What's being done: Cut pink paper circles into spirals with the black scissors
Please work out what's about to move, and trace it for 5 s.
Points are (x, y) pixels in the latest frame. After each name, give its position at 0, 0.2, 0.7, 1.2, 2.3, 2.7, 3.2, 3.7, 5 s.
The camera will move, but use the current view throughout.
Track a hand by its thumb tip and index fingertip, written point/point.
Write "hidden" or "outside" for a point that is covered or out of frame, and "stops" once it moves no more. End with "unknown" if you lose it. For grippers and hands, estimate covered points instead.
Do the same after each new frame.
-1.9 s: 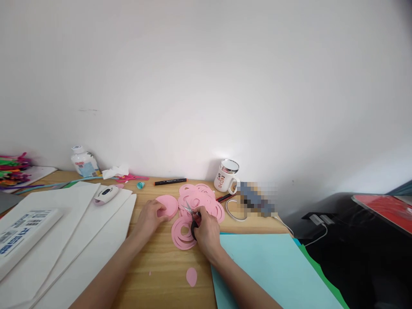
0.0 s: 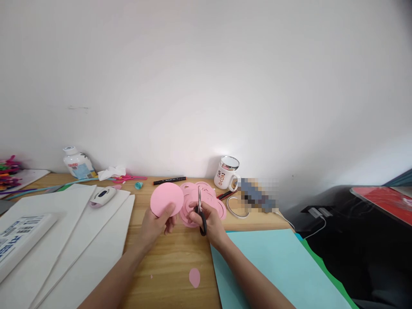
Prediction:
black-handled scissors: (201, 215) (191, 226) (190, 229) (189, 230) stops
pink paper circle: (167, 200) (165, 199) (170, 204) (169, 205) (171, 205) (173, 207) (172, 205) stops
left hand: (178, 205)/(175, 222) (176, 204)/(174, 221) (182, 210)/(176, 228) (181, 210)/(174, 231) (182, 212)/(171, 229) (184, 216)/(171, 232) (182, 215)/(171, 227) (182, 212)/(171, 229) (182, 215)/(169, 231)
right hand: (188, 216)/(191, 209) (178, 239)/(183, 221) (178, 241)/(182, 224) (177, 236)/(183, 229) (175, 235)/(182, 229) (175, 239)/(182, 228) (176, 236)/(182, 228) stops

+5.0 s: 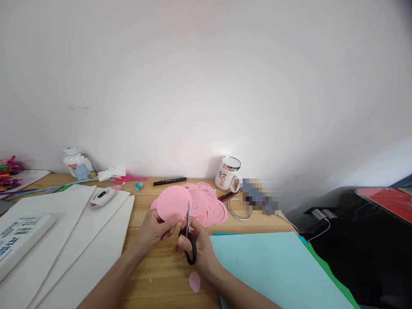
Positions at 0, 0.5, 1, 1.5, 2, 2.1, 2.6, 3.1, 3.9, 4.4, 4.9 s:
left hand: (182, 217)/(169, 233) (185, 219)/(174, 235) (183, 218)/(168, 234) (180, 214)/(170, 230) (184, 218)/(172, 234) (184, 218)/(173, 235) (181, 217)/(168, 233) (180, 212)/(169, 225) (182, 216)/(171, 225) (180, 213)/(166, 225) (182, 216)/(169, 228)

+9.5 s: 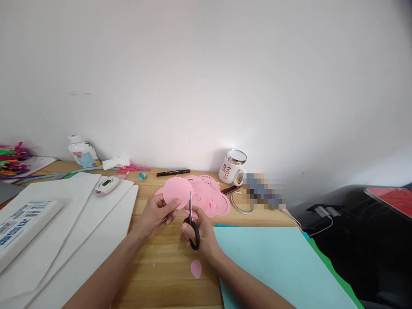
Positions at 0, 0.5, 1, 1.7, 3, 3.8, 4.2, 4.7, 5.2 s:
left hand: (182, 200)/(175, 210) (184, 208)/(170, 219) (183, 206)/(170, 217) (182, 200)/(176, 210) (182, 205)/(173, 214) (184, 208)/(170, 217) (182, 207)/(170, 215) (179, 198)/(173, 208) (185, 206)/(174, 219)

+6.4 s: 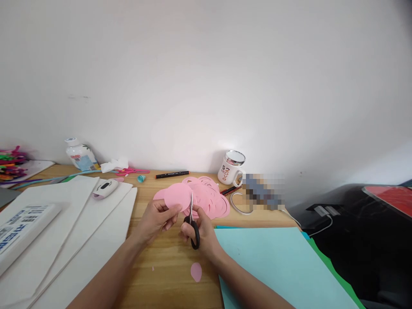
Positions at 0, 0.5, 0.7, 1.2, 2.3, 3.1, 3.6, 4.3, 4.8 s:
right hand: (178, 225)/(186, 212) (179, 225)/(186, 213) (178, 226)/(186, 213) (177, 226)/(186, 207) (178, 226)/(187, 204) (176, 229)/(193, 196) (176, 226)/(187, 203) (173, 233)/(186, 203) (175, 231)/(185, 204)

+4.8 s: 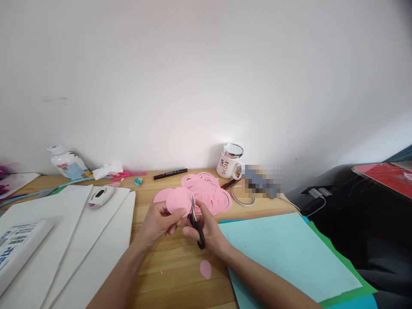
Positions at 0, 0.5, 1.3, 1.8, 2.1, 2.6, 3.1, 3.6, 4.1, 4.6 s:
left hand: (187, 211)/(179, 220) (185, 209)/(174, 219) (186, 210)/(175, 220) (184, 210)/(174, 220) (183, 208)/(174, 217) (186, 210)/(176, 220) (185, 209)/(177, 218) (181, 202)/(174, 213) (188, 212)/(179, 224) (186, 208)/(185, 217)

